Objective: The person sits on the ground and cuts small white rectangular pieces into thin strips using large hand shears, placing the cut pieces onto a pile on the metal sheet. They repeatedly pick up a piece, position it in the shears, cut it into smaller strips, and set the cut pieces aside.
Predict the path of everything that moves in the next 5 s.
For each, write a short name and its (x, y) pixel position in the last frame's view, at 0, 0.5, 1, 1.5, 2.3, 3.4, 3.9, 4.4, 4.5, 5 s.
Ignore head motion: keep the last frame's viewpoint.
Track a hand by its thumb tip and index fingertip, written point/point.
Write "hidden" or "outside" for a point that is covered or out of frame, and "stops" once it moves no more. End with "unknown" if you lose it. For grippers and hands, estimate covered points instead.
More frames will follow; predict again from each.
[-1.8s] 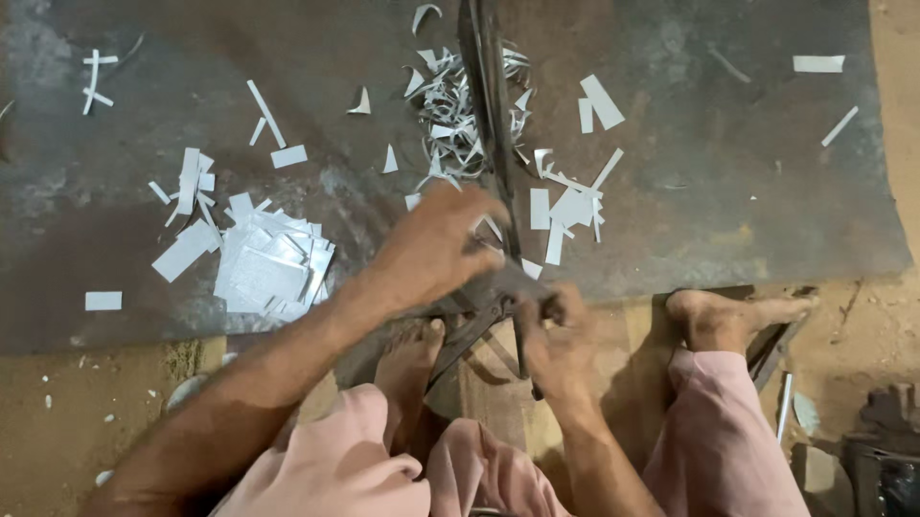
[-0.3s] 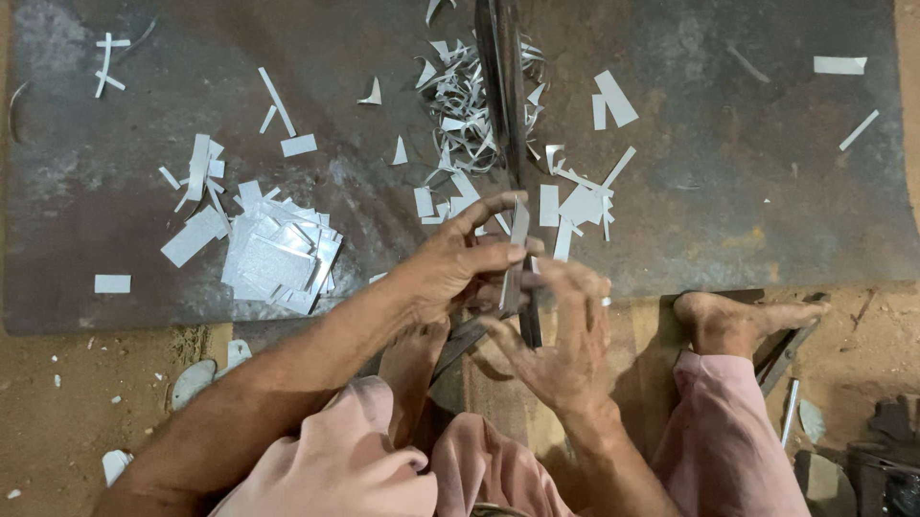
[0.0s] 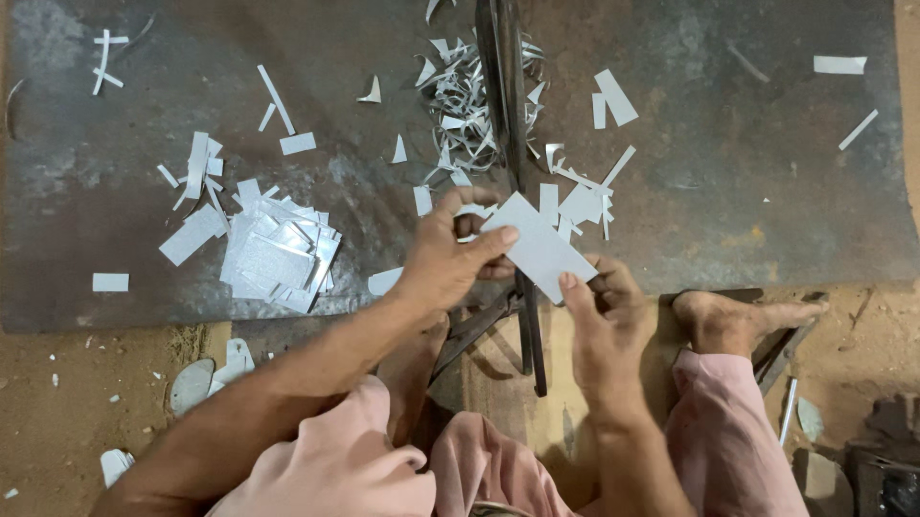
large iron hand shears: (517, 187) (517, 187) (517, 187) (494, 198) (497, 208) (505, 207) (498, 189) (488, 199) (485, 204) (482, 222)
white sheet-metal piece: (538, 248) (496, 242) (484, 256) (409, 113) (435, 142) (439, 137) (429, 107) (418, 89) (415, 95) (397, 115)
left hand: (512, 227)/(499, 200) (489, 241)/(491, 232) (482, 260)/(480, 252) (409, 123)/(408, 130) (437, 151)/(435, 159) (439, 147)/(434, 155) (430, 106)/(436, 121) (426, 93)/(407, 99) (420, 104)/(409, 99) (392, 119)/(405, 121)
right hand: (567, 277)/(572, 265) (518, 290)/(544, 235) (504, 292)/(524, 235) (492, 365)/(505, 374) (520, 401)/(527, 429) (513, 386)/(528, 365) (504, 363)/(514, 336) (491, 363)/(506, 341) (490, 368)/(507, 347) (493, 402)/(504, 405)

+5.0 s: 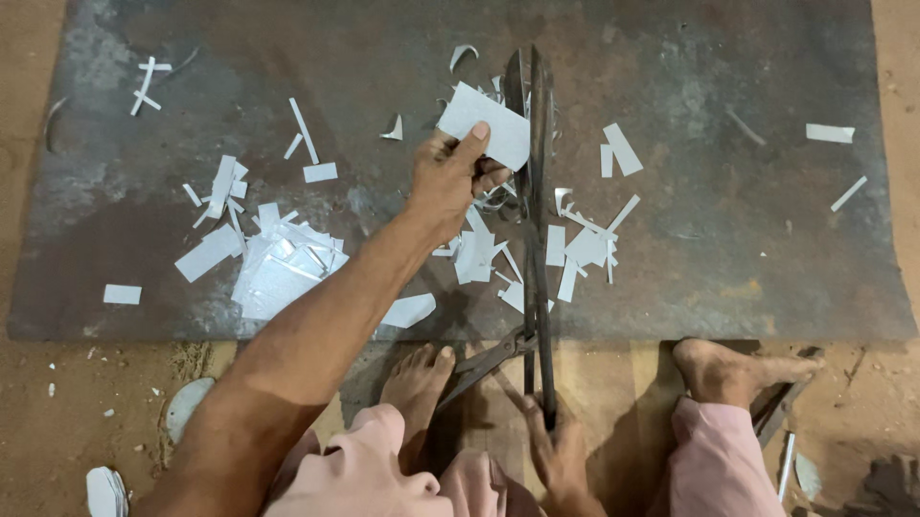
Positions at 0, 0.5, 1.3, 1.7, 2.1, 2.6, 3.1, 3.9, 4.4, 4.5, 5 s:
large iron hand shears: (536, 233) (538, 232) (557, 220) (543, 210) (550, 235) (551, 232) (556, 235) (546, 260) (558, 251) (558, 252) (570, 258)
white sheet-metal piece: (484, 126) (490, 139) (530, 108) (513, 93) (517, 162) (538, 173) (532, 374) (495, 102) (535, 149) (538, 149) (557, 154)
left hand: (482, 129)/(489, 133) (487, 140)/(492, 148) (533, 101)/(537, 98) (514, 87)/(522, 91) (521, 158)/(524, 166) (540, 168)/(546, 167) (533, 377)/(531, 367) (490, 94)/(487, 101) (542, 138)/(542, 144) (546, 137)/(543, 144) (564, 145)/(558, 167)
right hand: (529, 403)/(536, 408) (538, 410)/(538, 421) (549, 389)/(553, 374) (531, 370)/(537, 365) (560, 460)/(575, 478) (544, 389)/(540, 420) (569, 375)/(570, 376) (542, 460)/(558, 468) (569, 473)/(572, 488) (571, 470)/(573, 491) (569, 454)/(575, 431)

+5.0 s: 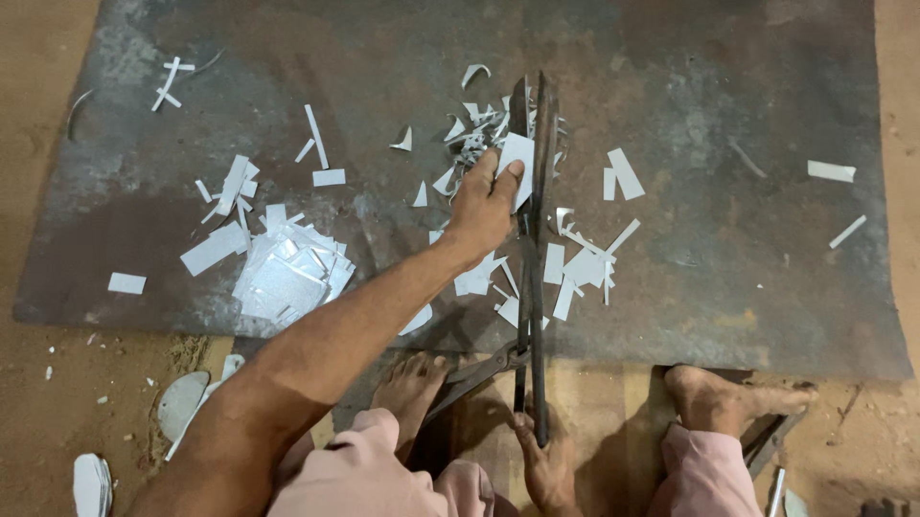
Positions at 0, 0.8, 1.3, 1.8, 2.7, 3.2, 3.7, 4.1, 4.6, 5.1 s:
large iron hand shears: (532, 256) (530, 270) (529, 270) (532, 256) (526, 263) (524, 261) (519, 262) (504, 281) stops
white sheet-metal piece: (515, 169) (517, 231) (508, 235) (495, 175) (496, 200) (506, 218) (392, 342) (338, 399) stops
left hand: (519, 163)/(516, 179) (516, 210)/(517, 216) (513, 212)/(507, 219) (506, 188)/(499, 188) (502, 214)/(499, 208) (493, 211)/(500, 184) (391, 331)/(399, 315) (285, 310)/(245, 274) (260, 341)/(215, 293) (236, 337)/(215, 291)
right hand: (516, 415)/(526, 401) (528, 458)/(530, 451) (515, 447)/(534, 420) (512, 424)/(527, 395) (524, 463)/(531, 496) (513, 406)/(510, 424) (500, 415)/(497, 432) (485, 438)/(485, 462) (488, 448)/(490, 488) (490, 446)/(491, 484)

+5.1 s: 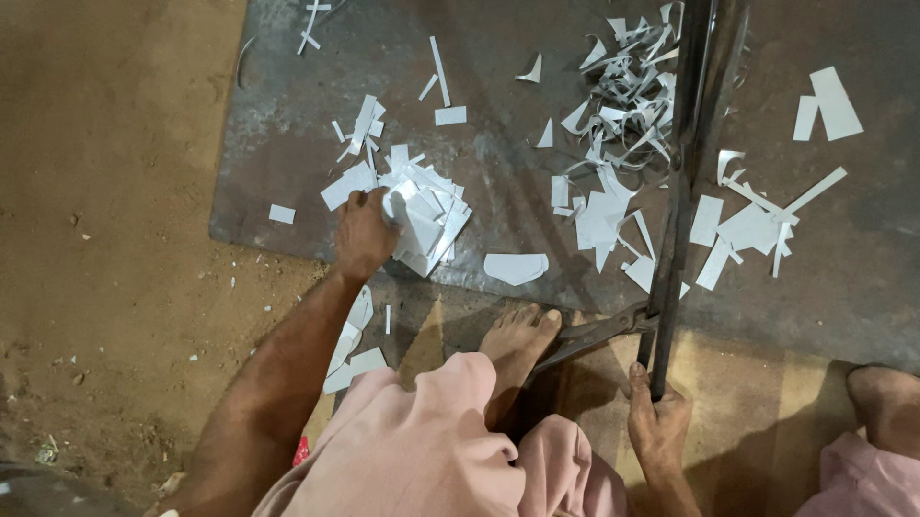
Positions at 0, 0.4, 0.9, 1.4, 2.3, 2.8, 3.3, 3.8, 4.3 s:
large iron hand shears: (681, 198) (678, 201) (678, 208) (702, 238) stops
white sheet-metal piece: (410, 218) (412, 227) (412, 246) (587, 369) (655, 323) (642, 325) (639, 318) (626, 325) (603, 319)
left hand: (399, 233)/(383, 190) (394, 249)/(413, 223) (404, 260)/(411, 240) (602, 366)/(607, 343) (603, 334)/(614, 276) (603, 303)/(616, 272) (601, 308)/(610, 278) (594, 326)/(601, 284) (605, 322)/(604, 319)
right hand: (635, 368)/(631, 406) (631, 373)/(630, 413) (641, 393)/(642, 411) (657, 392)/(664, 348) (659, 371)/(723, 315) (666, 381)/(686, 330) (638, 374)/(690, 330) (632, 377)/(672, 331) (626, 363)/(670, 313)

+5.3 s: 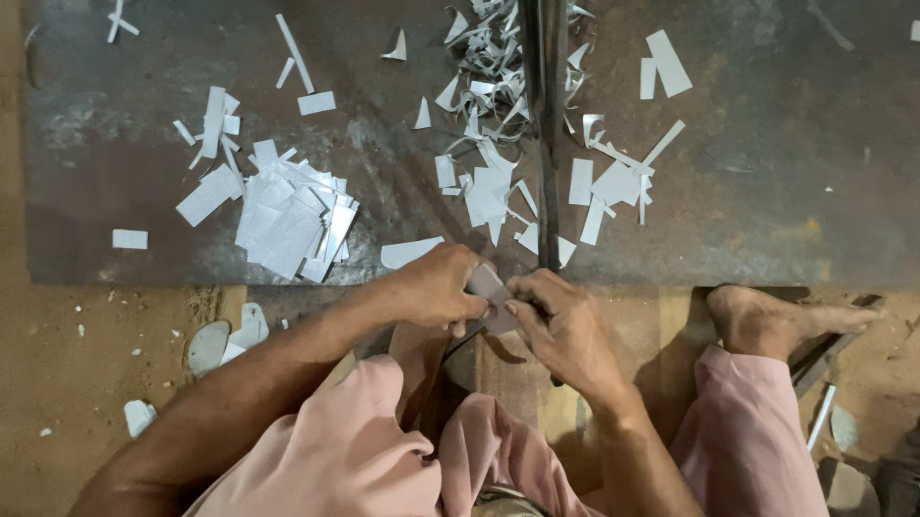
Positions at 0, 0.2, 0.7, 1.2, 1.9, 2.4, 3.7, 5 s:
large iron hand shears: (548, 161) (548, 161) (548, 161) (548, 161) (548, 161) (548, 161) (548, 161) (540, 201)
white sheet-metal piece: (492, 294) (609, 259) (614, 238) (546, 270) (599, 437) outside (720, 457) (352, 1)
left hand: (486, 314)/(489, 304) (496, 263)/(496, 233) (525, 259)/(526, 238) (516, 265)/(528, 224) (539, 457)/(647, 295) outside (670, 471)/(754, 400) (352, 28)/(342, 52)
right hand: (511, 306)/(508, 291) (609, 275)/(616, 274) (627, 242)/(636, 243) (557, 291)/(560, 280) outside outside (661, 494)/(661, 436) (514, 464)/(525, 452)

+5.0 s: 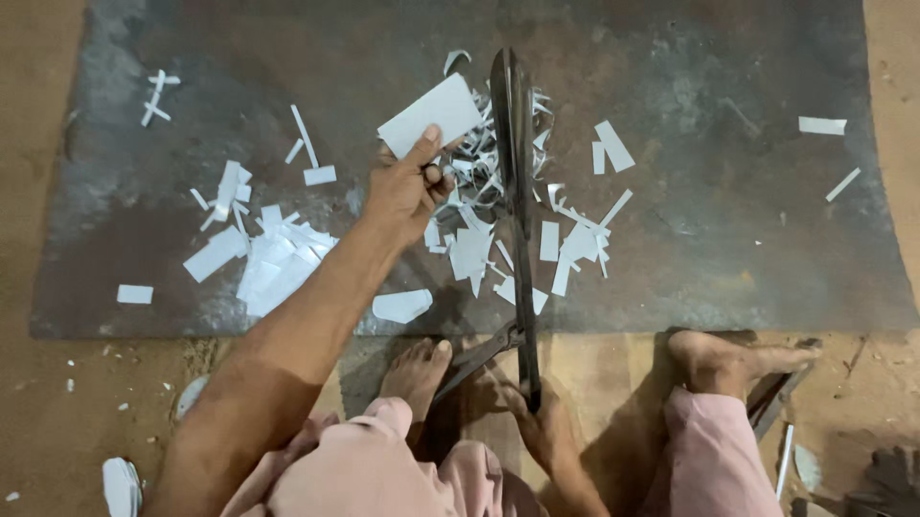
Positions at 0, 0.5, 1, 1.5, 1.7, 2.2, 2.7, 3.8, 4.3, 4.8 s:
large iron hand shears: (520, 227) (529, 232) (530, 234) (535, 227) (538, 227) (539, 220) (538, 218) (534, 223) (538, 214) (535, 213)
white sheet-metal piece: (430, 119) (474, 163) (474, 160) (483, 155) (488, 148) (489, 127) (494, 97) (481, 127) (497, 103) (498, 97)
left hand: (430, 131)/(421, 140) (475, 174)/(462, 181) (482, 171)/(478, 177) (486, 168)/(474, 175) (492, 161)/(487, 169) (491, 133)/(497, 139) (494, 106)/(488, 101) (479, 129)/(478, 131) (497, 98)/(500, 92) (500, 94)/(504, 87)
right hand: (508, 389)/(515, 388) (537, 431)/(548, 466) (543, 434)/(552, 470) (545, 411)/(543, 408) (545, 405)/(553, 386) (533, 387)/(542, 368) (530, 381)/(540, 365) (534, 403)/(537, 396) (532, 387)/(549, 365) (527, 369)/(541, 358)

